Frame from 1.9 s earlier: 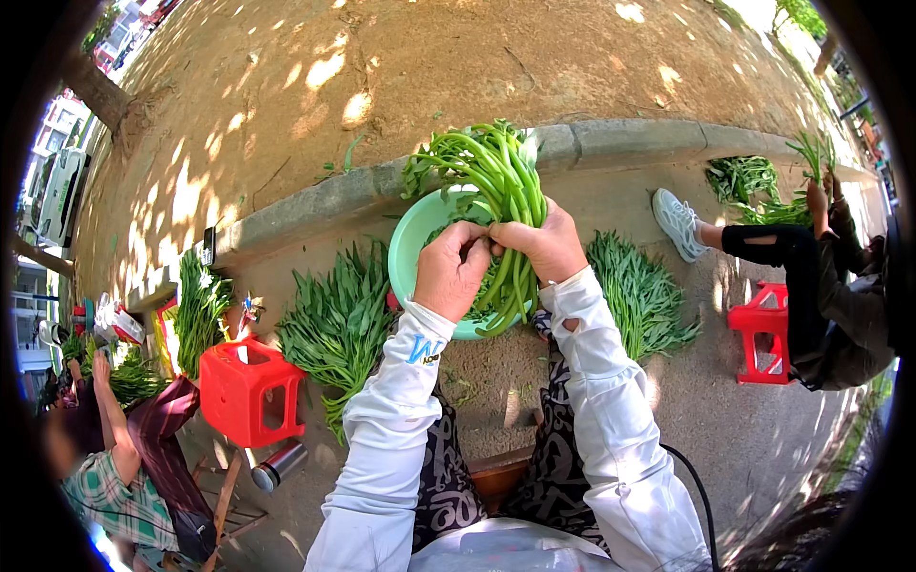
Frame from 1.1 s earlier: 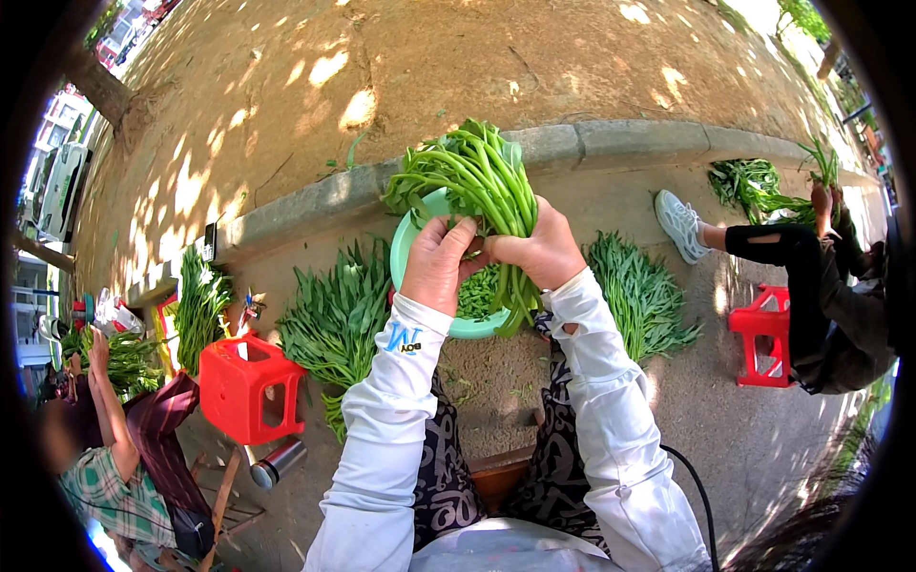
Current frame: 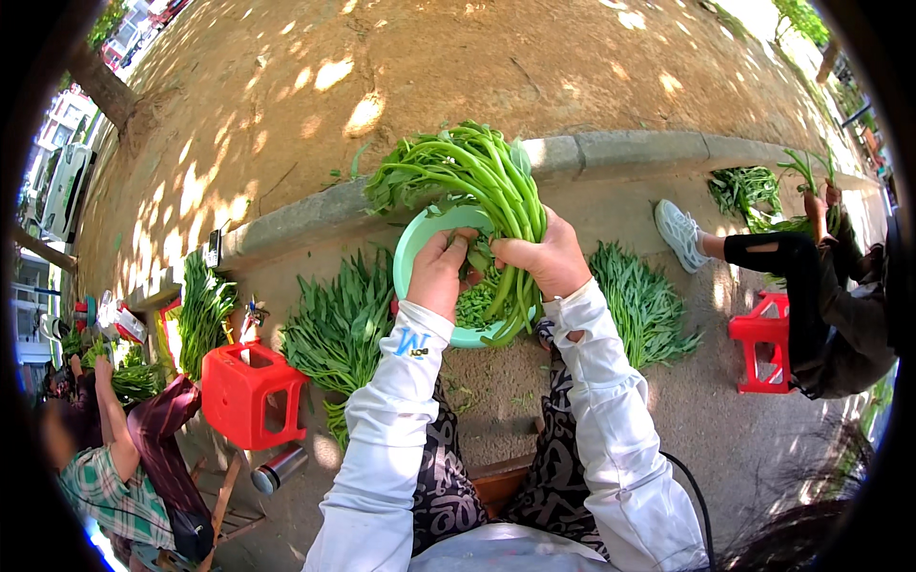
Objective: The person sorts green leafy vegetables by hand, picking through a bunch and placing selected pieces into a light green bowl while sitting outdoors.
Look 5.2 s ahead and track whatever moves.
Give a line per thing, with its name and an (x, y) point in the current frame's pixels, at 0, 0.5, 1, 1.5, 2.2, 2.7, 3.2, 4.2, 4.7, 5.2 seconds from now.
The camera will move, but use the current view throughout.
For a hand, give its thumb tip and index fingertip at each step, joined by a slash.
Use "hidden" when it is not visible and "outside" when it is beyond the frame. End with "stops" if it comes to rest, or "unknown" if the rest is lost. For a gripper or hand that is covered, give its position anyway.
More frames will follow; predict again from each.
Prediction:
bunch of water spinach: (501, 197) (504, 201) (461, 212) (444, 210) (456, 214) (411, 219) (462, 212) (462, 218) (438, 215) (453, 221)
smaller bunch of water spinach: hidden hidden hidden hidden hidden (559, 172) (543, 203) (532, 197) (567, 186) (521, 215)
left hand: (471, 242)/(477, 238) (474, 249)/(462, 238) (481, 236)/(485, 220) (466, 236)/(471, 213) (495, 243)/(488, 213) (452, 232)/(439, 217) (497, 251)/(489, 221) (490, 249)/(486, 227) (470, 234)/(469, 222) (474, 237)/(478, 219)
right hand: (499, 244)/(498, 215) (495, 246)/(498, 221) (469, 274)/(473, 234) (491, 237)/(483, 235) (513, 213)/(504, 227) (568, 190)/(540, 194) (517, 214)/(512, 217) (516, 217)/(520, 222) (535, 210)/(541, 207) (489, 241)/(493, 223)

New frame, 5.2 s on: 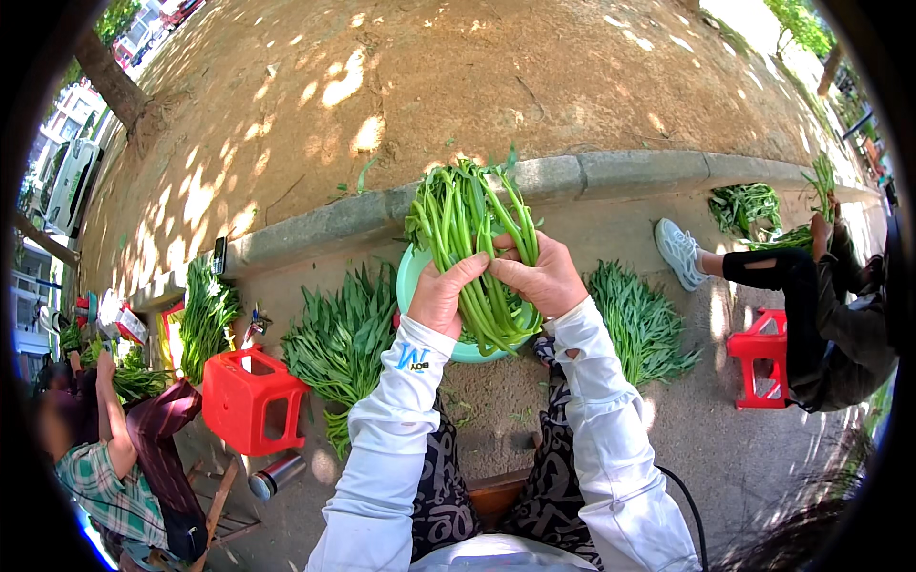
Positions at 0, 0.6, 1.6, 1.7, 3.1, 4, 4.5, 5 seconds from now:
bunch of water spinach: (458, 240) (438, 239) (404, 227) (404, 227) (428, 240) (400, 243) (389, 244) (432, 238)
smaller bunch of water spinach: (524, 236) (604, 216) (526, 213) (523, 213) (561, 221) (552, 234) stops
left hand: (477, 256)/(482, 239) (471, 257)/(465, 240) (457, 243)/(441, 236) (455, 241)/(440, 236) (467, 257)/(457, 238) (435, 258)/(428, 241) (427, 249)/(419, 238) (467, 272)/(459, 253)
right hand: (493, 260)/(496, 243) (575, 216)/(575, 213) (509, 259)/(512, 241) (505, 263)/(508, 244) (551, 232)/(537, 218) (536, 252)/(529, 236) (542, 270)/(528, 248) (539, 258)/(527, 239)

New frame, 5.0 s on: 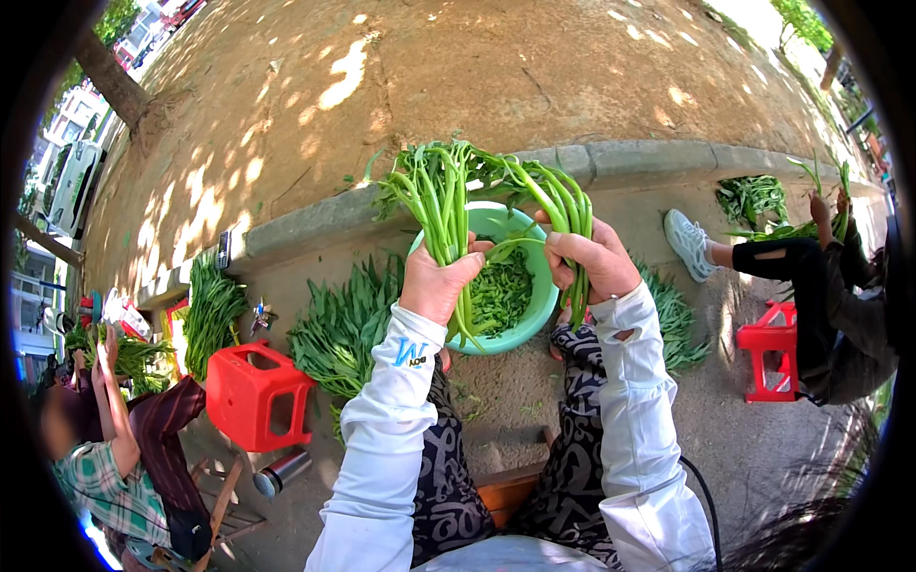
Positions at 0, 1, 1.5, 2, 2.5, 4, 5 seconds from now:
bunch of water spinach: (444, 222) (428, 210) (461, 221) (438, 220) (458, 208) (462, 209) (430, 224)
left hand: (480, 255)/(471, 236) (473, 244)/(464, 224) (496, 263)/(487, 240) (474, 245)/(466, 231) (495, 255)/(486, 231) (501, 256)/(493, 231) (474, 236)/(464, 224)
right hand: (556, 239)/(542, 221) (550, 251)/(539, 230) (548, 247)/(537, 227) (546, 253)/(537, 233) (542, 258)/(532, 238) (544, 251)/(536, 245) (545, 256)/(539, 248)

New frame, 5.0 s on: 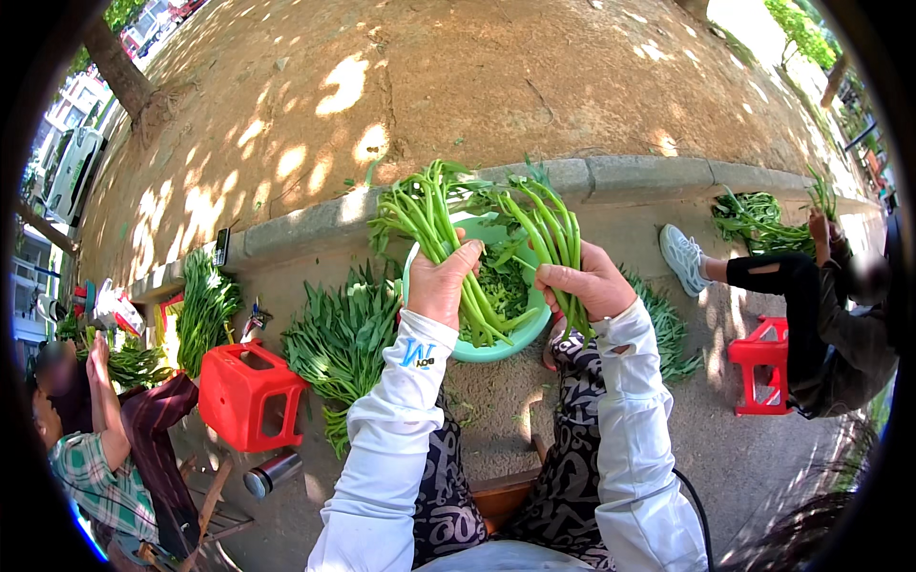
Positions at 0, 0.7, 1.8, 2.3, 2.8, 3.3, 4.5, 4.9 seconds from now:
bunch of water spinach: (432, 233) (463, 226) (473, 224) (454, 237) (475, 222) (476, 226) (472, 225) (466, 233)
smaller bunch of water spinach: (555, 240) (551, 239) (549, 238) (547, 239) (542, 242) (536, 230) (603, 241) (532, 230)
left hand: (475, 247)/(465, 234) (503, 264)/(493, 240) (510, 269)/(499, 246) (493, 256)/(482, 242) (515, 269)/(499, 242) (513, 272)/(504, 249) (509, 262)/(501, 241) (501, 244)/(503, 232)
right hand: (544, 269)/(538, 261) (544, 265)/(533, 261) (540, 270)/(531, 255) (535, 272)/(525, 255) (529, 278)/(519, 258) (522, 285)/(517, 256) (602, 224)/(596, 223) (510, 277)/(509, 248)

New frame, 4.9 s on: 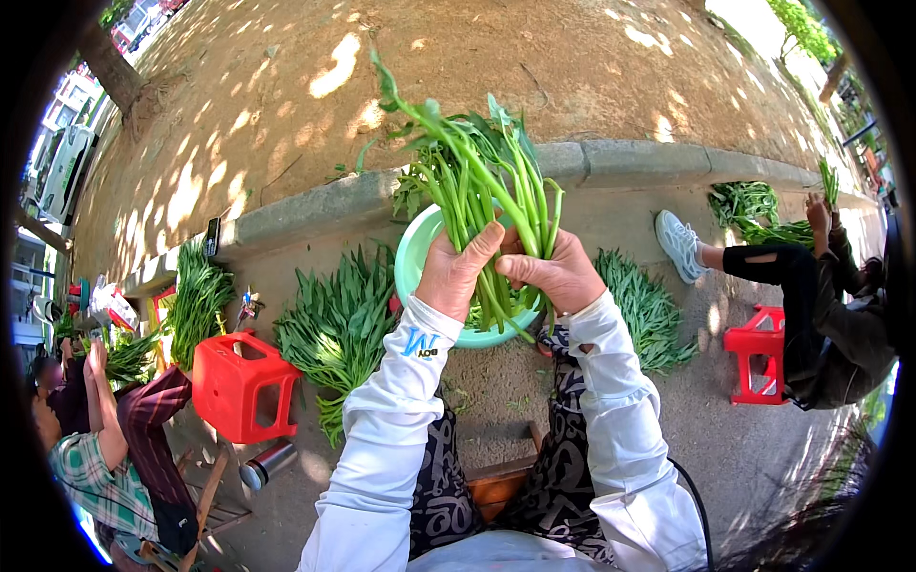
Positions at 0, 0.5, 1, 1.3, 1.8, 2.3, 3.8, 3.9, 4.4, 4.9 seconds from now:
bunch of water spinach: (458, 214) (434, 219) (444, 223) (450, 224) (469, 222) (473, 222) (461, 233) (448, 231) (469, 211) (481, 205)
smaller bunch of water spinach: (527, 212) (585, 199) (609, 220) (606, 221) (602, 216) (601, 216) (625, 223) (639, 214) (579, 198) (543, 206)
left hand: (495, 225)/(497, 214) (470, 224)/(468, 214) (481, 235)/(473, 221) (491, 247)/(480, 227) (507, 262)/(498, 237) (507, 265)/(501, 241) (498, 245)/(485, 230) (488, 244)/(477, 228) (513, 263)/(498, 233) (542, 290)/(522, 232)
right hand: (505, 260)/(503, 231) (580, 211)/(571, 200) (631, 197)/(619, 193) (634, 198)/(625, 197) (631, 204)/(631, 199) (636, 198)/(628, 197) (649, 205)/(644, 211) (662, 206)/(657, 212) (565, 204)/(565, 214) (509, 238)/(513, 218)

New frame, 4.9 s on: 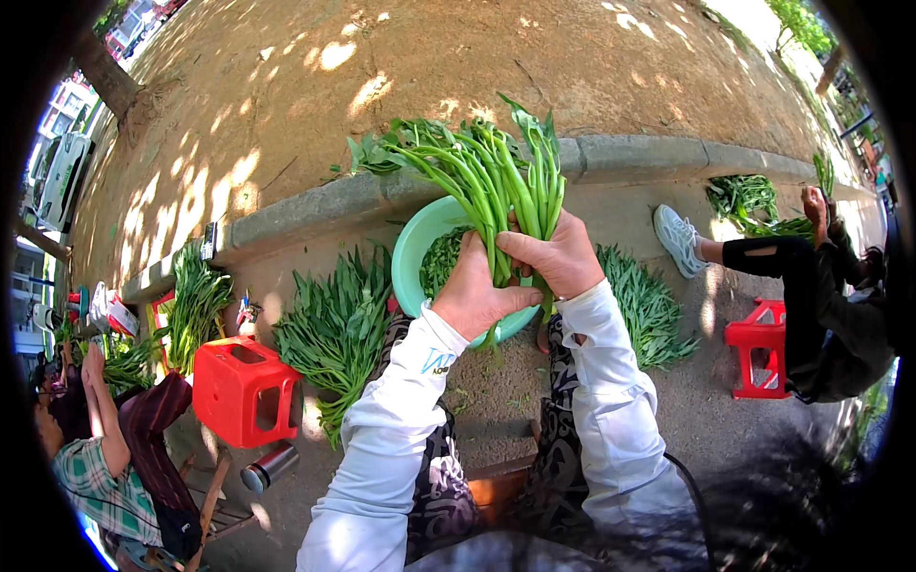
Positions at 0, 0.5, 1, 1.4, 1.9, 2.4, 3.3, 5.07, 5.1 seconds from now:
bunch of water spinach: (475, 203) (484, 211) (434, 205) (428, 217) (467, 208) (469, 205) (426, 224) (448, 218) (445, 218)
smaller bunch of water spinach: (538, 203) (549, 207) (577, 208) (602, 216) (603, 213) (604, 211) (590, 212) (547, 216) (554, 213)
left hand: (538, 289)/(517, 229) (508, 239)/(524, 232) (470, 234)/(466, 227) (466, 234)/(464, 228) (505, 269)/(497, 246) (502, 265)/(493, 247) (468, 241)/(459, 234) (479, 232)/(479, 221) (474, 233)/(471, 220)
right hand: (505, 236)/(508, 215) (527, 233)/(523, 221) (563, 215)/(556, 205) (623, 195)/(614, 185) (620, 194)/(612, 183) (619, 192)/(612, 182) (599, 195)/(596, 181) (529, 236)/(520, 227) (538, 231)/(527, 225)

